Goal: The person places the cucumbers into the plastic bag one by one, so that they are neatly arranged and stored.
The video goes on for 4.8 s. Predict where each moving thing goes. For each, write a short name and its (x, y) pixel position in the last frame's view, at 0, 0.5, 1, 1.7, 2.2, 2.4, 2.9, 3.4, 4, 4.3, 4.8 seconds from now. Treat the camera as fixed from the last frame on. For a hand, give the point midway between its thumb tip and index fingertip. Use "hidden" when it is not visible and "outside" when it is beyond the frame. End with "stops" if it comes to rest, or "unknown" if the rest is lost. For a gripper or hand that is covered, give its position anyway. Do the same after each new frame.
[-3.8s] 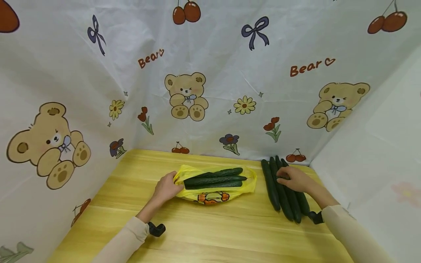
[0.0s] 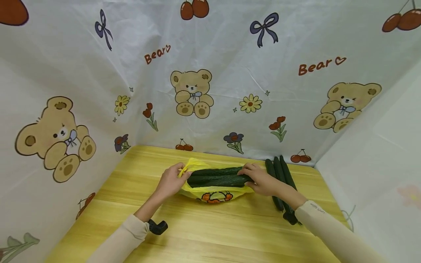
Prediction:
dark green cucumber: (224, 180) (217, 184) (215, 187) (215, 188) (217, 187) (230, 197) stops
dark green cucumber: (290, 181) (290, 181) (290, 181) (290, 181) (290, 181) (290, 181) (290, 181) (290, 181) (290, 181) (305, 194) (303, 192)
right hand: (244, 180) (231, 184) (226, 187) (227, 188) (226, 183) (228, 180) (239, 181) (271, 178) (300, 182) (297, 184) (297, 185)

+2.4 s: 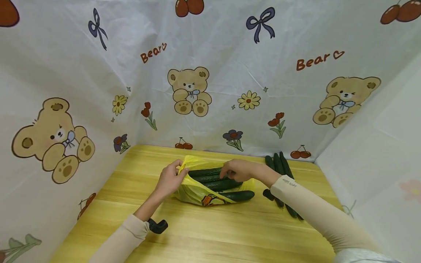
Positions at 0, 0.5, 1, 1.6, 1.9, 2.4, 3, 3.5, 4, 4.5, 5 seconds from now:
dark green cucumber: (289, 174) (289, 174) (289, 174) (289, 174) (295, 189) (294, 188) (295, 188) (308, 179) (307, 176) (299, 178) (276, 175)
right hand: (227, 178) (238, 178) (271, 174) (300, 178) (297, 181) (296, 181) (299, 182) (315, 180) (315, 176) (305, 176) (292, 177)

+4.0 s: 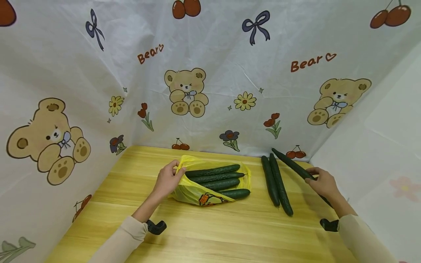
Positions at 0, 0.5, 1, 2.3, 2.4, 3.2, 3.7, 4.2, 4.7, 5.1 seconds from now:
dark green cucumber: (302, 172) (295, 174) (274, 172) (226, 172) (223, 171) (216, 169) stops
right hand: (309, 175) (300, 176) (287, 176) (246, 173) (243, 172) (223, 169) (218, 170) (218, 171) (223, 170) (246, 170)

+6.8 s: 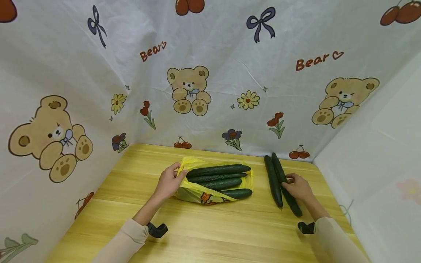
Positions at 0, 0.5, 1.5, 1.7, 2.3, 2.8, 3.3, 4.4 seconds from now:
dark green cucumber: (285, 185) (300, 182) (302, 175) (298, 174) (278, 174) (260, 174) (239, 174) (218, 176)
right hand: (289, 180) (304, 180) (306, 175) (302, 174) (285, 174) (269, 175) (247, 175) (221, 176)

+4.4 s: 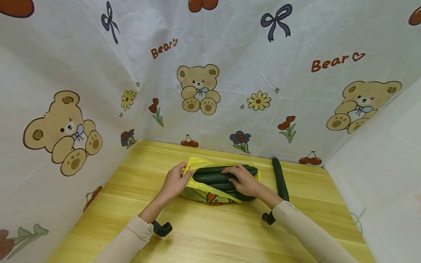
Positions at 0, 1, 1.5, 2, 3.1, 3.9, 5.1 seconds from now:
dark green cucumber: (280, 181) (280, 181) (280, 181) (285, 186) (297, 181) (300, 177) (266, 180)
right hand: (228, 177) (243, 176) (283, 178) (287, 186) (311, 187) (314, 184) (285, 184)

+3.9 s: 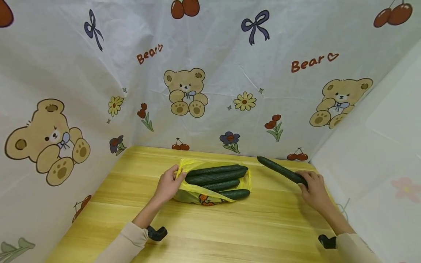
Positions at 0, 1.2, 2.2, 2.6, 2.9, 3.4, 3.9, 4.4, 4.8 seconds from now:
dark green cucumber: (284, 172) (253, 177) (221, 188) (216, 188) stops
right hand: (300, 178) (273, 180) (243, 187) (230, 187) (224, 186) (223, 187) (225, 186) (250, 170) (252, 174)

